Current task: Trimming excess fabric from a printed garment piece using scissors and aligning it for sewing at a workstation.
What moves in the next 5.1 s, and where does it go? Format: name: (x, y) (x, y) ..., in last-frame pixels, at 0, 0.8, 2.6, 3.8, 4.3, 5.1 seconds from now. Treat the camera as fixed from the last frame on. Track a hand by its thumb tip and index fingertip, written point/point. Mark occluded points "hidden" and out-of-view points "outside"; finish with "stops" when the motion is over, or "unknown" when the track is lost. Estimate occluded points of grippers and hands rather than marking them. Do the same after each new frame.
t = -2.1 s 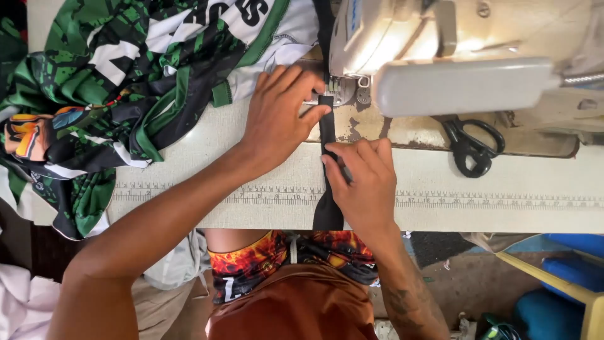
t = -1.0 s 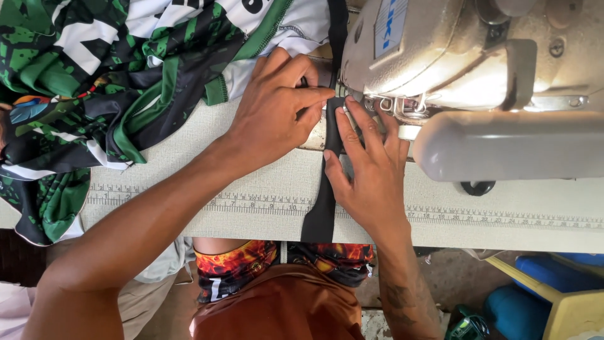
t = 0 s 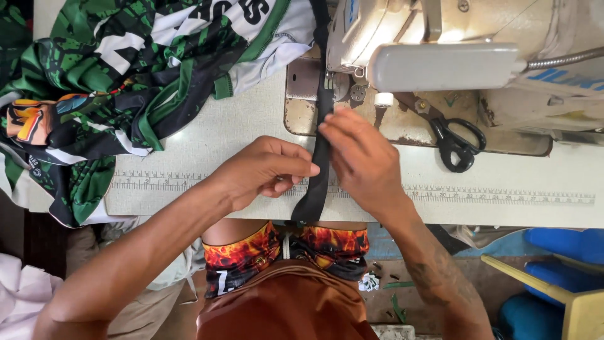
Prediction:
green and black printed jersey: (127, 85) (127, 85) (130, 84) (148, 132) (151, 133) (206, 160)
black fabric strip: (322, 151) (323, 133) (321, 148) (409, 162) (348, 155) (348, 155)
left hand: (316, 171)/(315, 177) (317, 115)/(313, 94) (144, 18)/(104, 11) (162, 60)/(137, 65) (259, 232)/(259, 238) (214, 122)/(215, 122)
right hand: (330, 136)/(319, 127) (329, 155)/(316, 151) (524, 251)/(500, 246) (490, 206)/(499, 205) (354, 242)/(339, 206) (308, 246)/(300, 234)

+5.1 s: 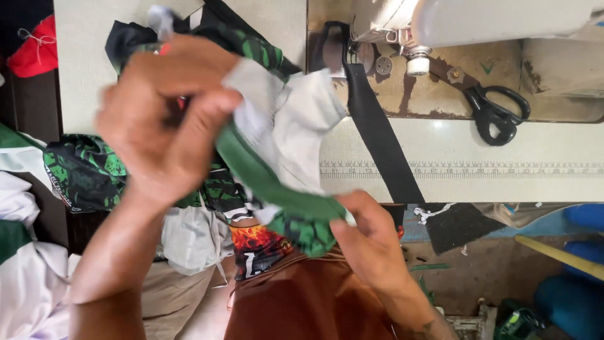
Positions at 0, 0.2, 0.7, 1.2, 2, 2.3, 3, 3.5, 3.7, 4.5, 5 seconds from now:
green and black printed jersey: (231, 142) (216, 132) (181, 128) (201, 137) (200, 129) (194, 138) (205, 129) (214, 114) (220, 109) (228, 101) (225, 106)
black fabric strip: (377, 132) (377, 132) (377, 132) (377, 132) (377, 132) (370, 117) (400, 123) (354, 127) (334, 136) (336, 133) (337, 139)
left hand: (239, 96)/(239, 96) (324, 153)/(325, 144) (283, 158)/(260, 144) (334, 158)/(326, 151) (284, 130)/(324, 117) (293, 123)/(311, 114) (336, 117)/(350, 90) (348, 79)/(354, 66) (345, 70)/(351, 69) (346, 72)/(357, 70) (354, 89)/(359, 84)
right hand: (339, 225)/(330, 214) (355, 248)/(351, 245) (322, 219)/(323, 221) (337, 227)/(340, 222) (337, 171)/(334, 148) (337, 173)/(336, 147) (439, 148)/(446, 144) (357, 176)/(363, 154) (363, 137)/(353, 120) (356, 102)/(358, 88) (360, 102)/(357, 70)

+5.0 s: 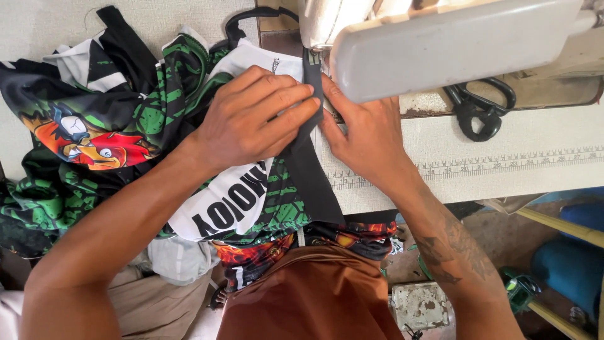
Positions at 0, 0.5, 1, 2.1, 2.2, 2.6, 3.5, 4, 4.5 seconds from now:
green and black printed jersey: (165, 142) (154, 143) (150, 141) (147, 164) (148, 164) (145, 173) (146, 175) (148, 155) (152, 142)
black fabric strip: (304, 156) (301, 164) (311, 144) (364, 137) (367, 140) (309, 178) (305, 173) (296, 152) (308, 139)
left hand: (307, 111)/(315, 102) (309, 128)/(306, 117) (300, 99)/(293, 87) (311, 155)/(306, 142) (311, 166)/(311, 147) (312, 159)/(317, 171) (307, 210)/(308, 187) (293, 193)/(300, 174) (299, 165)/(302, 150)
right hand: (326, 111)/(319, 76) (325, 102)/(305, 92) (326, 112)/(304, 115) (383, 163)/(389, 159) (393, 164)/(397, 158) (320, 237)/(316, 202) (319, 151)/(307, 152) (313, 144)/(303, 142) (320, 112)/(310, 112)

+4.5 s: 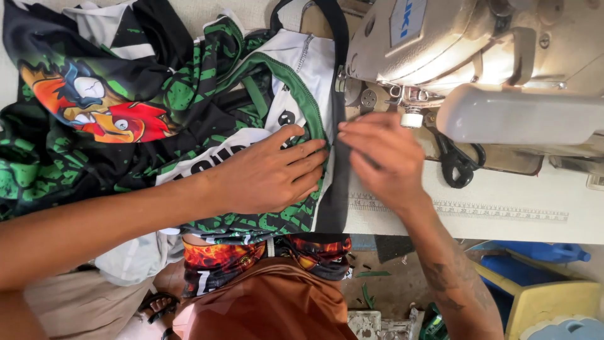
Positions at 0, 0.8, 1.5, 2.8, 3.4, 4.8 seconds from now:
green and black printed jersey: (179, 127) (179, 127) (171, 136) (186, 131) (186, 132) (185, 140)
black fabric strip: (340, 161) (331, 159) (324, 166) (334, 170) (346, 168) (325, 183)
left hand: (318, 181)/(323, 168) (317, 175)/(329, 164) (318, 173)/(322, 173) (327, 209)/(328, 190) (323, 205)/(329, 183) (323, 181)/(324, 189)
right hand: (347, 138)/(339, 136) (331, 186)/(342, 180) (346, 155)/(350, 137) (339, 147)/(325, 144) (344, 136)/(336, 132) (347, 215)/(345, 204)

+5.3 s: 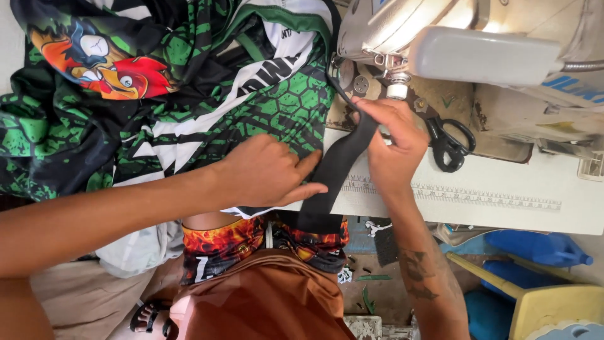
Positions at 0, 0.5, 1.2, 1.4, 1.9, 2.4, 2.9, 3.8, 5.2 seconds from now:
green and black printed jersey: (179, 109) (188, 103) (194, 97) (191, 76) (183, 96) (176, 96) (180, 103) (181, 66) (188, 78)
black fabric strip: (347, 146) (326, 149) (322, 142) (325, 134) (334, 136) (319, 141) (327, 132) (325, 126) (330, 138)
left hand: (322, 187)/(317, 154) (325, 134)/(313, 130) (316, 120)/(315, 109) (320, 108)/(313, 85) (326, 124)/(290, 149) (323, 147)/(311, 165) (319, 182)/(311, 161) (317, 113)/(315, 87) (317, 104)/(322, 109)
right hand: (354, 112)/(349, 105) (332, 139)/(323, 134) (332, 135)/(321, 129) (341, 116)/(325, 106) (327, 174)/(329, 171) (327, 128)/(320, 120) (333, 147)/(322, 143) (335, 114)/(325, 108) (339, 133)/(329, 129)

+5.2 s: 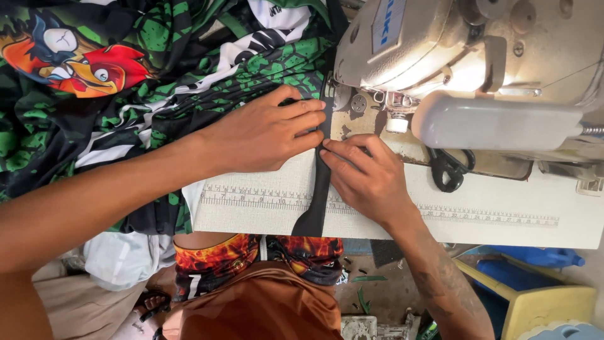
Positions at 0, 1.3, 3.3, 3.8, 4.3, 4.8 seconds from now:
green and black printed jersey: (170, 104) (159, 73) (70, 119) (50, 124) (54, 137) (53, 142)
black fabric strip: (323, 165) (316, 142) (254, 149) (237, 146) (216, 153) (215, 159)
black-handled scissors: (445, 165) (445, 165) (445, 165) (418, 156) (347, 276) (258, 244)
left hand: (310, 131)/(314, 135) (326, 113)/(326, 56) (259, 133)/(236, 59) (252, 180)/(237, 106) (239, 189)/(201, 124) (241, 194)/(199, 137)
right hand: (333, 158)/(322, 155) (502, 136)/(532, 131) unknown

